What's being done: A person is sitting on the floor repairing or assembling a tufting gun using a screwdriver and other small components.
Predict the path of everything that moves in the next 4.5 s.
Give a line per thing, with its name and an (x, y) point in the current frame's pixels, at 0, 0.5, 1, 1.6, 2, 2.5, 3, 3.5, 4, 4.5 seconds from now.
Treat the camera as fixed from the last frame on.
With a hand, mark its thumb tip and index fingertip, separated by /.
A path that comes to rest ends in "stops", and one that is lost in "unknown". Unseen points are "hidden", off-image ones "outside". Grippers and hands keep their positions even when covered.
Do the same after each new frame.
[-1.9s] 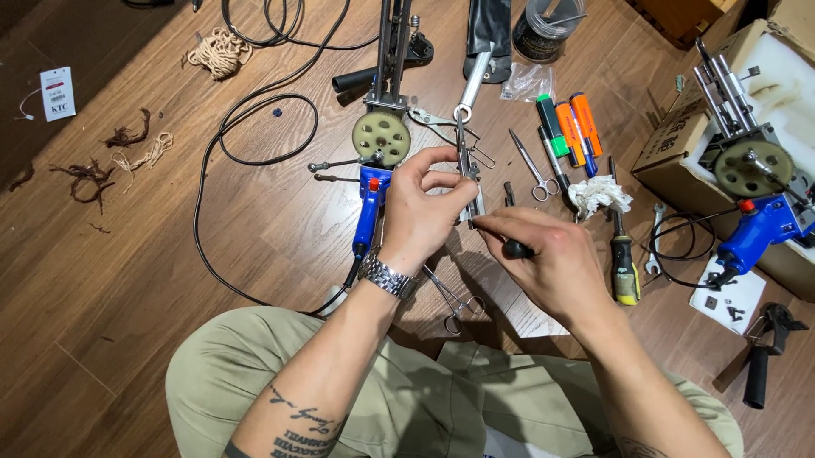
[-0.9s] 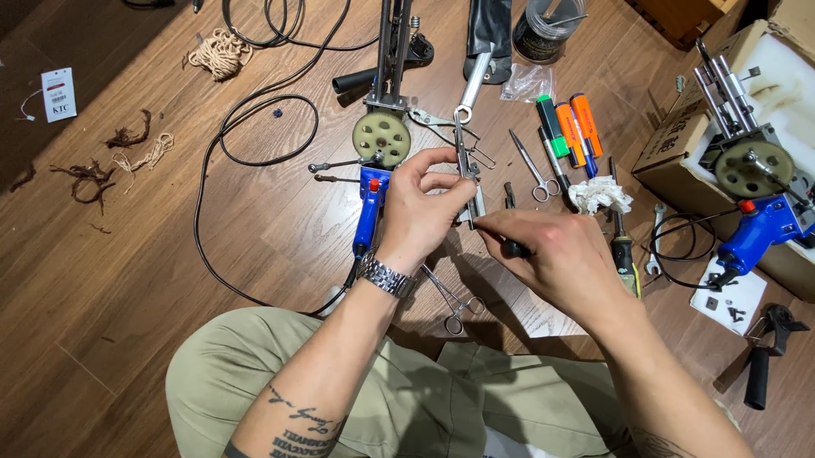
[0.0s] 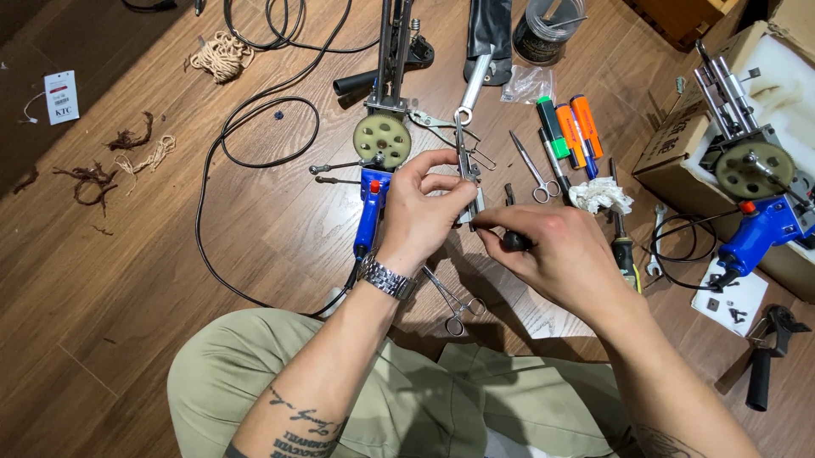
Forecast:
black-handled screwdriver: (512, 239) (511, 239) (512, 239) (567, 202) (537, 218) (527, 214) (521, 217) (507, 218) (512, 218) (512, 224)
right hand: (485, 236)/(473, 224) (484, 241)/(477, 229) (486, 241)/(472, 228) (558, 211)/(555, 174) (541, 228)/(558, 197) (526, 223)/(544, 192) (501, 229)/(524, 188) (499, 231)/(503, 196) (521, 231)/(516, 194) (512, 237)/(525, 207)

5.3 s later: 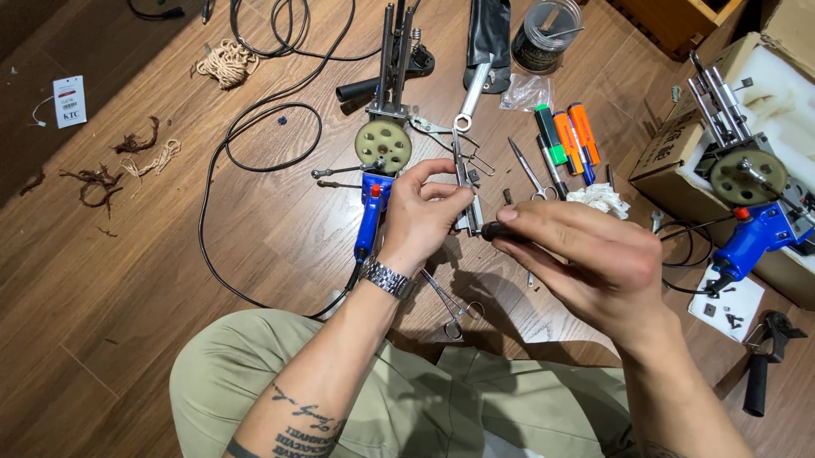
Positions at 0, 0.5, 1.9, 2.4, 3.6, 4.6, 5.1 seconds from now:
black-handled screwdriver: (503, 232) (513, 230) (512, 233) (514, 231) (524, 230) (514, 232) (513, 231)
right hand: (498, 251)/(504, 216) (511, 248)/(524, 211) (519, 248)/(521, 206) (512, 243)/(530, 210) (532, 234)/(551, 209) (515, 248)/(527, 204) (527, 250)/(519, 210)

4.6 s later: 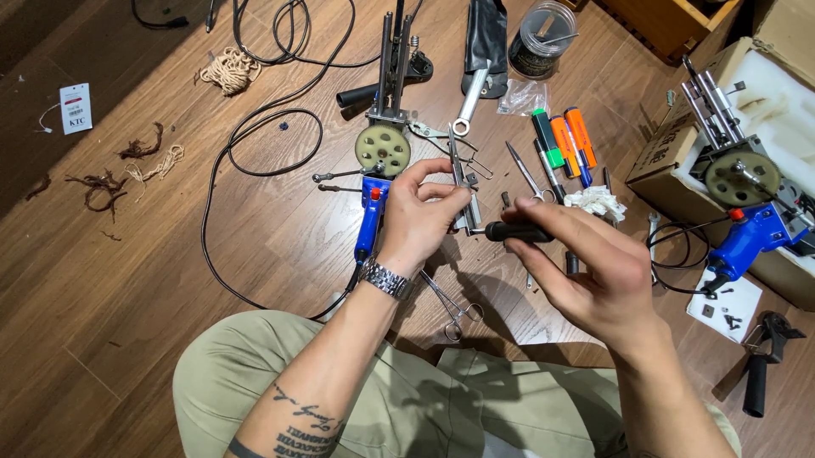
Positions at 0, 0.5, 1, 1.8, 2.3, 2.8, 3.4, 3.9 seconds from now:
black-handled screwdriver: (509, 232) (508, 231) (508, 235) (508, 240) (502, 242) (503, 245) (504, 247) (506, 254)
left hand: (469, 194)/(456, 169) (467, 195)/(458, 172) (469, 195)/(455, 171) (461, 195)/(449, 168) (460, 196)/(451, 169) (453, 199)/(452, 172) (450, 197)/(449, 171) (457, 199)/(456, 170)
right hand: (511, 248)/(522, 204) (523, 250)/(514, 210) (524, 262)/(509, 223) (520, 262)/(517, 234) (518, 266)/(511, 237) (508, 258)/(507, 246) (503, 256)/(512, 253) (501, 260)/(507, 272)

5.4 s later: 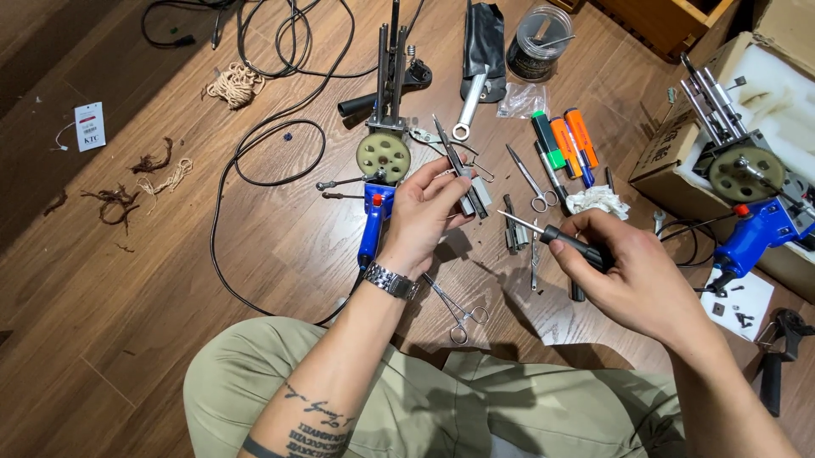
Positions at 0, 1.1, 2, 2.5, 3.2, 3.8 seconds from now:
black-handled screwdriver: (560, 238) (552, 241) (519, 237) (511, 237) (510, 240) (507, 248)
left hand: (468, 180)/(454, 158) (473, 194)/(469, 154) (475, 198)/(453, 157) (470, 199)/(463, 156) (472, 206)/(458, 163) (471, 213)/(469, 169)
right hand: (556, 249)/(565, 246) (552, 262)/(566, 246) (523, 259)/(537, 231) (534, 261)/(536, 247) (511, 253)/(543, 258) (513, 266)/(524, 262)

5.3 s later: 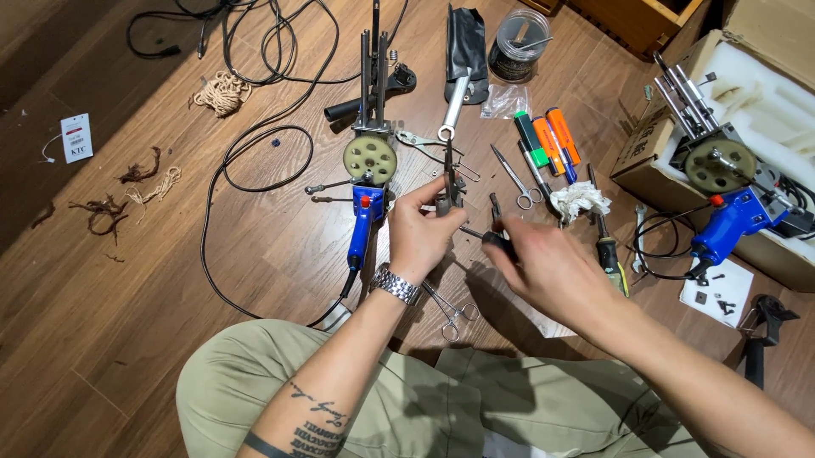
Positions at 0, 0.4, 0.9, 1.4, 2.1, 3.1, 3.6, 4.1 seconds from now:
metal tufting gun scissor assembly: (451, 182) (452, 183) (456, 182) (456, 182) (454, 184) (463, 187) (460, 187) (466, 196)
right hand: (494, 253)/(501, 248) (497, 252)/(512, 263) (501, 254)/(508, 260) (501, 263)/(506, 254) (510, 271)/(500, 246) (509, 249)/(496, 257) (502, 245)/(494, 243) (500, 261)/(493, 239)

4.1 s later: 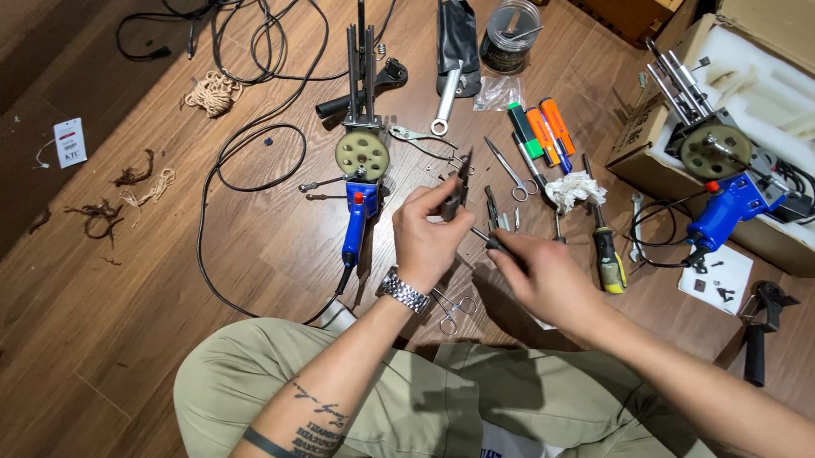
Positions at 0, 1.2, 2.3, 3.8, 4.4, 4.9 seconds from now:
metal tufting gun scissor assembly: (458, 190) (448, 180) (439, 180) stops
black-handled screwdriver: (498, 246) (495, 233) stops
right hand: (494, 254)/(487, 232) (520, 260)/(506, 234) (495, 248)/(513, 250) (497, 246)/(511, 251) (498, 240)/(504, 236) (498, 248)/(503, 229)

